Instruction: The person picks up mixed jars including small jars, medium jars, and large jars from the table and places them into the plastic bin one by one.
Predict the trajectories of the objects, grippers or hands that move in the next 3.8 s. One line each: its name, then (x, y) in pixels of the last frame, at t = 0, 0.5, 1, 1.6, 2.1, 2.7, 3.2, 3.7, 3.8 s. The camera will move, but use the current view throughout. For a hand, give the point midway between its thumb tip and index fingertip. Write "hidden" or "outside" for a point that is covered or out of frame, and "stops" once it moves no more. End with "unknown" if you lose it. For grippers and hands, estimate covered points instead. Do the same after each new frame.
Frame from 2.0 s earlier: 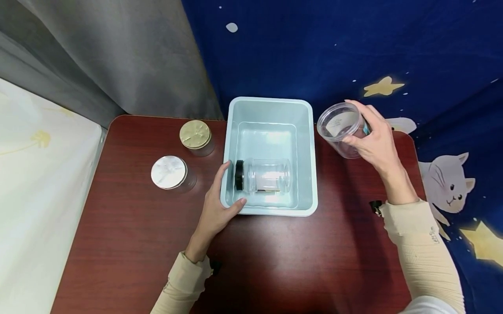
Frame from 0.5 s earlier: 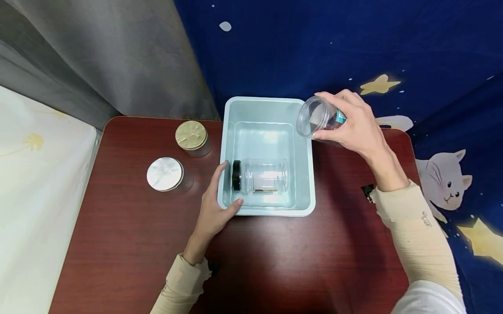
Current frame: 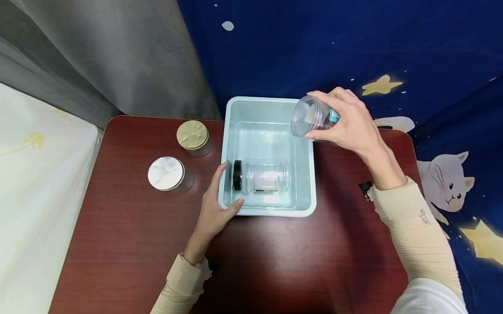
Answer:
clear plastic jar with teal label: (315, 119) (306, 117) (298, 117) (286, 119) (279, 120) (274, 124) (266, 125) (259, 124) (257, 124)
right hand: (304, 117) (293, 116) (283, 116) (269, 118) (261, 121) (254, 126) (246, 127) (240, 125) (239, 124)

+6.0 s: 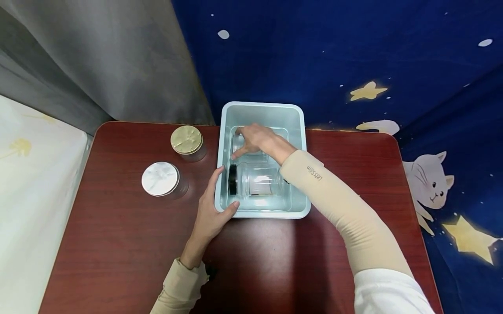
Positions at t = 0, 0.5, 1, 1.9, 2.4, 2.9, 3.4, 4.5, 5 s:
left hand: (226, 184) (226, 184) (227, 184) (213, 181) (201, 179) (192, 177) (180, 175) (161, 174) (162, 178)
right hand: (229, 146) (225, 142) (223, 138) (227, 134) (235, 141) (239, 143) (249, 140) (276, 139) (288, 142)

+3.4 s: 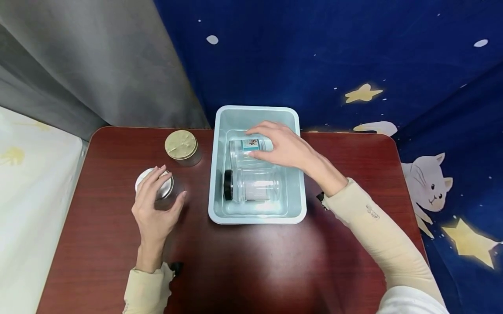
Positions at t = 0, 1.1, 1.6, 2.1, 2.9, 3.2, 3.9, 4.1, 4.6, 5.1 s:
left hand: (172, 182) (153, 180) (154, 183) (154, 183) (151, 181) (150, 183) (152, 183) (152, 183) (158, 182) (163, 183)
right hand: (243, 144) (270, 143) (282, 146) (291, 149) (294, 160) (294, 163) stops

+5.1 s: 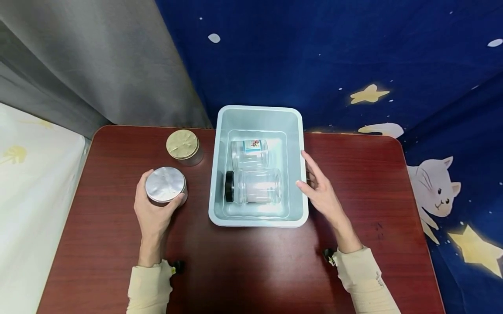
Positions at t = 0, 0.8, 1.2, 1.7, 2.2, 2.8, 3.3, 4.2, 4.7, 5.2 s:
clear jar with silver lid: (167, 187) (168, 185) (173, 182) (176, 182) (180, 181) (185, 177) (197, 172) (209, 162) (219, 155) (230, 153)
left hand: (163, 183) (165, 180) (167, 179) (172, 179) (177, 176) (184, 173) (195, 167) (208, 158) (219, 150) (232, 151)

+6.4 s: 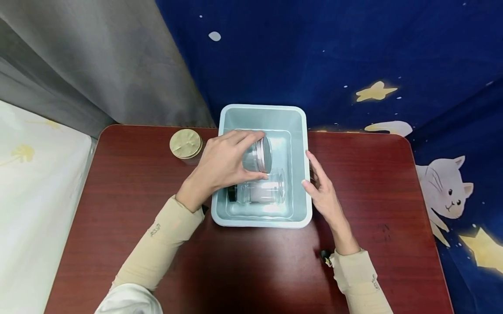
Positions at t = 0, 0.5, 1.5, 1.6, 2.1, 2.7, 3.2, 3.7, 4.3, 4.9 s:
left hand: (262, 158) (266, 159) (266, 160) (266, 160) (260, 156) (241, 146) (223, 139) (209, 136) (198, 138) (192, 143)

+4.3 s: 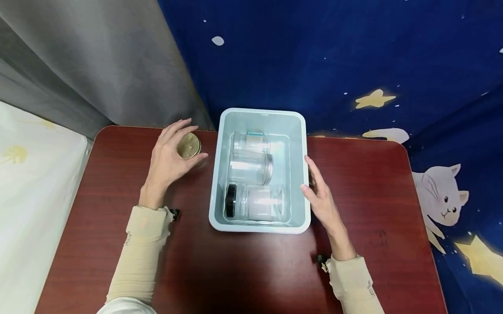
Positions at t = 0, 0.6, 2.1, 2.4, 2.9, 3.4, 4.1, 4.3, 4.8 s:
clear jar with gold lid: (189, 147) (189, 147) (189, 147) (189, 147) (186, 149) (185, 149) (184, 150) (182, 148) (179, 143)
left hand: (197, 141) (191, 145) (185, 146) (183, 146) (181, 146) (180, 146) (180, 146) (180, 144) (179, 140)

